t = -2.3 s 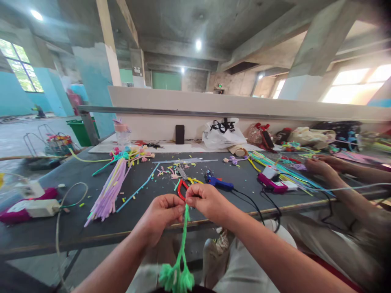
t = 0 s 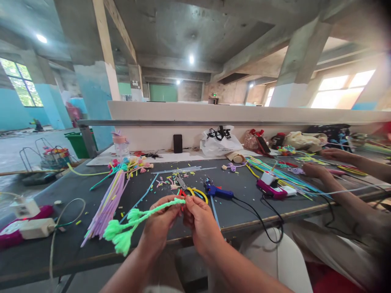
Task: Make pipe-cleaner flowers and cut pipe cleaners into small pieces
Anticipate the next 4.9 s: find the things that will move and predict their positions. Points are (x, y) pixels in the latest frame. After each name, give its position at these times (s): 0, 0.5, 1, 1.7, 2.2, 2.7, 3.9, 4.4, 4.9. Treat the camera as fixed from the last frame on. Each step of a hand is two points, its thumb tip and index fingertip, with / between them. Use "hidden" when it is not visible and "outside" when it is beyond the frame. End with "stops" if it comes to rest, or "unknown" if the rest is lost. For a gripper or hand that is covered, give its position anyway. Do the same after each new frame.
green pipe-cleaner flower sprig: (144, 216) (145, 202) (162, 207) (168, 210) (169, 206) (167, 210) (166, 214) (169, 217) (174, 212)
left hand: (181, 204)/(181, 202) (181, 204)/(181, 209) (187, 215)/(182, 223) (187, 223)/(184, 233) (186, 229)/(185, 236) (187, 232)/(182, 244) (187, 234)/(186, 238) (189, 234)/(185, 246) (193, 235)/(190, 244)
right hand: (185, 196)/(188, 209) (184, 201)/(186, 214) (188, 216)/(190, 226) (190, 230)/(192, 237) (188, 229)/(189, 245) (191, 239)/(194, 248) (186, 240)/(189, 254) (195, 241)/(195, 252) (192, 242)/(192, 249)

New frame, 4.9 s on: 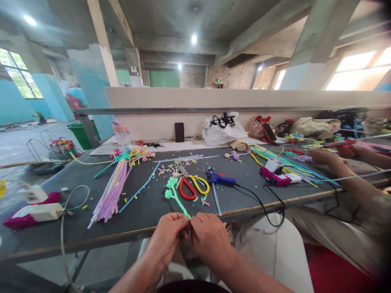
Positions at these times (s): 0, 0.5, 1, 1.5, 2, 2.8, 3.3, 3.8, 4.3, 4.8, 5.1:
green pipe-cleaner flower sprig: (176, 197) (175, 201) (173, 201) (174, 201) (178, 200) (192, 165) (194, 142) (195, 146) (195, 148) (197, 146) (198, 147)
left hand: (194, 218)/(192, 226) (192, 218)/(185, 229) (189, 220)/(192, 218) (187, 222)/(189, 229) (189, 223)/(187, 232) (192, 187)/(194, 193) (194, 158)/(196, 160) (191, 160)/(192, 163) (193, 162)/(192, 164) (188, 158)/(191, 161) (189, 159)/(191, 162)
right hand: (193, 224)/(194, 231) (195, 229)/(196, 236) (191, 225)/(192, 233) (190, 231)/(190, 237) (189, 229)/(194, 239) (201, 179)/(197, 192) (194, 145)/(191, 151) (193, 149)/(191, 155) (193, 151)/(192, 158) (192, 154)/(190, 153) (192, 156)/(191, 155)

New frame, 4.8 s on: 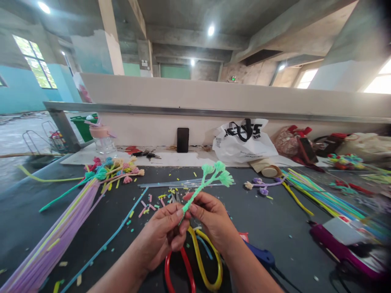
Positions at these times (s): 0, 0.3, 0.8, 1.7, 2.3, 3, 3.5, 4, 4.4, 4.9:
green pipe-cleaner flower sprig: (203, 186) (204, 189) (206, 190) (203, 192) (200, 194) (201, 193) (193, 187) (196, 191) (198, 188) (191, 192)
left hand: (183, 210)/(188, 217) (184, 212)/(188, 221) (186, 212)/(187, 221) (183, 209)/(184, 222) (186, 214)/(183, 224) (189, 219)/(186, 227) (186, 213)/(185, 220) (188, 217)/(187, 222) (187, 215)/(185, 224) (186, 230)/(186, 235)
right hand: (190, 207)/(187, 199) (190, 210)/(188, 205) (189, 210)/(188, 208) (188, 209)/(186, 208) (186, 213)/(185, 215) (189, 211)/(187, 211) (186, 208)/(187, 210) (186, 211)/(188, 214) (186, 210)/(186, 213) (185, 220)/(186, 220)

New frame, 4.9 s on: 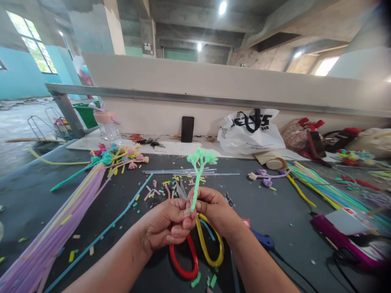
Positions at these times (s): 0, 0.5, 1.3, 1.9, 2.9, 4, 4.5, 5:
green pipe-cleaner flower sprig: (198, 178) (216, 182) (194, 175) (206, 173) (205, 184) (208, 182) (210, 179) (197, 187)
left hand: (193, 213)/(193, 217) (190, 198)/(189, 199) (193, 209)/(192, 212) (195, 202)/(197, 214) (194, 198)/(197, 210) (187, 190)/(193, 198) (197, 199)/(198, 208) (191, 191)/(190, 203)
right hand: (192, 204)/(193, 204) (194, 193)/(192, 193) (192, 200)/(190, 198) (201, 192)/(195, 195) (199, 188)/(198, 197) (200, 186)/(198, 191) (203, 185)/(201, 191) (192, 191)/(191, 200)

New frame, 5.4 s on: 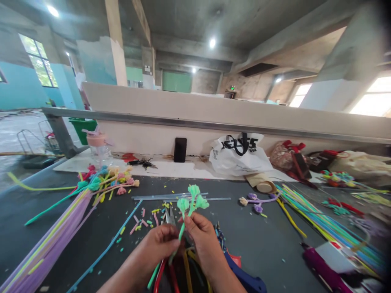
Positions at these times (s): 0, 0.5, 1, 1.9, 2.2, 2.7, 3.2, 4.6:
green pipe-cleaner flower sprig: (186, 218) (180, 221) (184, 217) (179, 223) (176, 222) (175, 222) (158, 213) (169, 216)
left hand: (182, 240)/(180, 238) (176, 229)/(175, 225) (183, 234)/(182, 218) (179, 233)/(177, 225) (176, 230)/(176, 230) (176, 227)/(174, 234) (161, 209)/(167, 210) (168, 218)/(170, 224)
right hand: (185, 218)/(183, 227) (178, 229)/(182, 244) (180, 226)/(175, 232) (187, 222)/(184, 221) (184, 226)/(180, 221) (183, 223)/(173, 228) unknown

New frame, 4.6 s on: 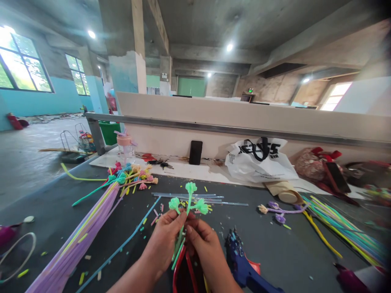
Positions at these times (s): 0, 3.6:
green pipe-cleaner flower sprig: (187, 213) (113, 175)
left hand: (188, 213)/(190, 219) (177, 168)/(175, 167)
right hand: (187, 226)/(184, 228) (193, 222)/(196, 212)

